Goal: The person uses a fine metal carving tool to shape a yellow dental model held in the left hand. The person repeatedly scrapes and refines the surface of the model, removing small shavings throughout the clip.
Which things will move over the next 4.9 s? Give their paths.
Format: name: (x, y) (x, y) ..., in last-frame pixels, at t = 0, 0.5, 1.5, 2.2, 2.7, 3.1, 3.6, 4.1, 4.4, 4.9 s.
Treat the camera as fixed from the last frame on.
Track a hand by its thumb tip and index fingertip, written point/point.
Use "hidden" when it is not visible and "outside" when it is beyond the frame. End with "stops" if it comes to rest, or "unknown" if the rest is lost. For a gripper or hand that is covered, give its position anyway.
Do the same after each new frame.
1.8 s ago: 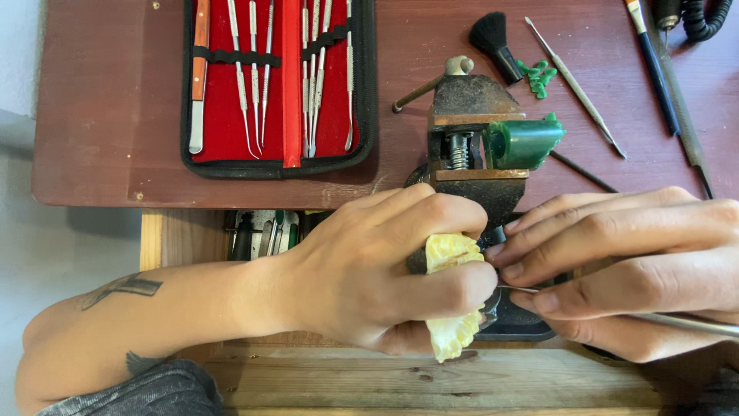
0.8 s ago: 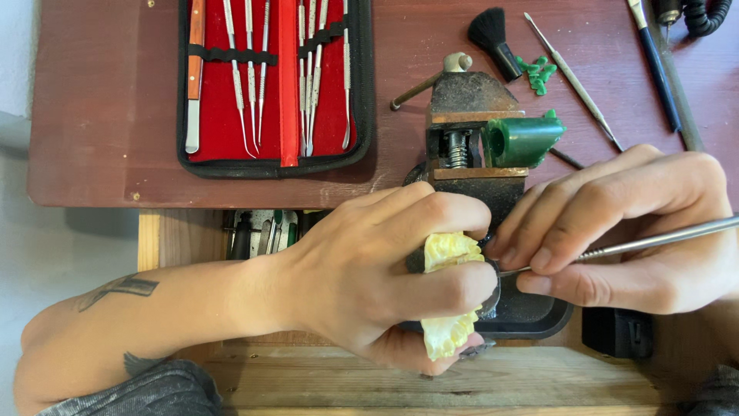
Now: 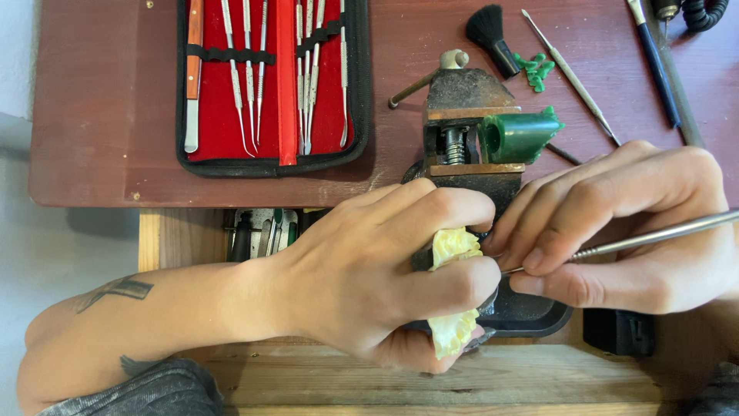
metal carving tool: (641, 240) (644, 248) (650, 303) (652, 304) (655, 302) (655, 305) (651, 307) (630, 352) (614, 364) (609, 364)
left hand: (473, 331)/(481, 272) (474, 335)/(482, 276) (446, 363)/(483, 278) (462, 350)/(481, 279) (458, 350)/(476, 275) (455, 343)/(484, 264) (460, 339)/(487, 265) (455, 351)/(474, 266) (463, 334)/(469, 265) (468, 332)/(469, 265)
right hand: (517, 289)/(537, 271) (529, 293)/(537, 275) (541, 314)/(541, 306) (545, 316)/(535, 308) (542, 309)/(530, 302) (546, 312)/(529, 307) (543, 315)/(530, 303) (522, 318)/(522, 312) (508, 329)/(511, 314) (499, 328)/(513, 312)

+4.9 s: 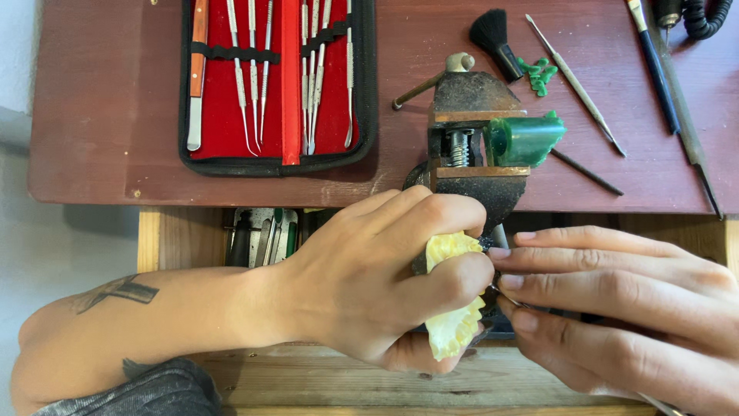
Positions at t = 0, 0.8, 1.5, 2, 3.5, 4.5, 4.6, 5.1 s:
left hand: (472, 339)/(472, 271) (477, 336)/(474, 274) (475, 340)/(470, 275) (476, 331)/(472, 275) (458, 361)/(502, 273) (472, 341)/(509, 270) (474, 349)/(508, 270) (472, 350)/(504, 269)
right hand: (501, 334)/(515, 319) (499, 326)/(516, 315) (497, 343)/(511, 325) (502, 350)/(508, 325) (506, 342)/(517, 333) (508, 348)/(516, 325) (504, 349)/(510, 331) (509, 356)/(509, 330)

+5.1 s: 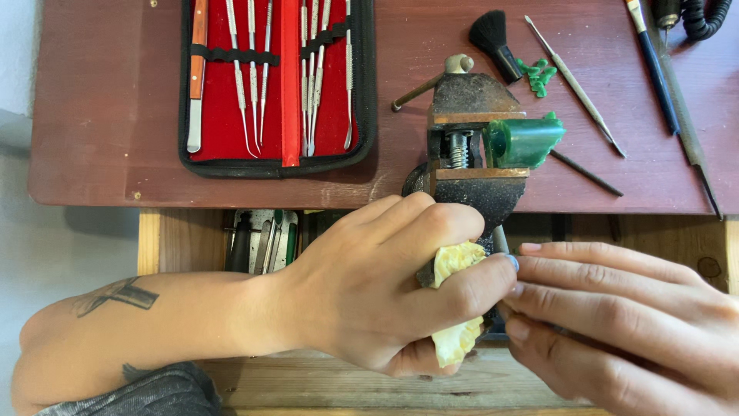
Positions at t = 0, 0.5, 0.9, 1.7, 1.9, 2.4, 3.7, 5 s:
metal carving tool: hidden hidden hidden (650, 286) (646, 291) (649, 281) (652, 286) (657, 321)
left hand: (472, 349)/(505, 269) (471, 357)/(508, 267) (474, 354)/(508, 267) (468, 337)/(482, 290) (460, 353)/(487, 291) (481, 332)/(483, 280) (480, 331)/(484, 270) (473, 320)/(505, 257)
right hand: (509, 356)/(509, 329) (508, 341)/(515, 322) (514, 345)/(514, 319) (539, 305)/(558, 292) (540, 312)/(553, 297) (534, 297)/(555, 285) (545, 307)/(552, 293) (554, 311)/(547, 310)

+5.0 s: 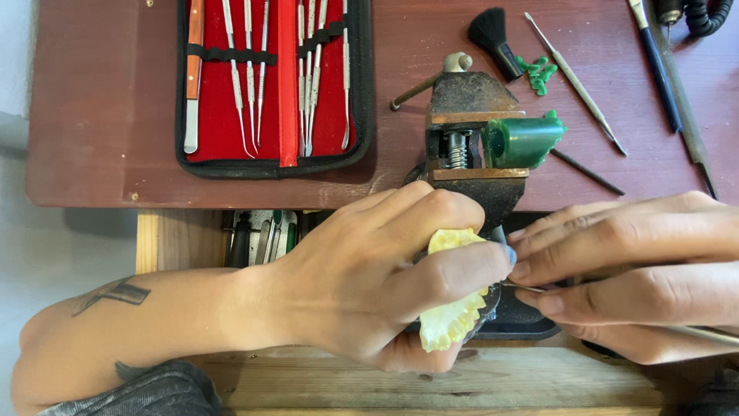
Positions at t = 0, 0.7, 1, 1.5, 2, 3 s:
yellow dental model: (453, 290) (451, 289) (448, 290) (412, 315) (375, 210) (331, 123)
metal carving tool: (652, 321) (650, 326) (666, 303) (640, 351) outside outside
left hand: (468, 321)/(499, 257) (467, 329)/(494, 255) (463, 347)/(493, 260) (432, 364)/(441, 295) (391, 233)/(401, 169) (359, 178)/(333, 111)
right hand: (549, 311)/(542, 311) (546, 314)/(544, 314) (563, 295)/(589, 298) (507, 324)/(559, 312) (539, 350)/(601, 355) (669, 170)/(692, 183)

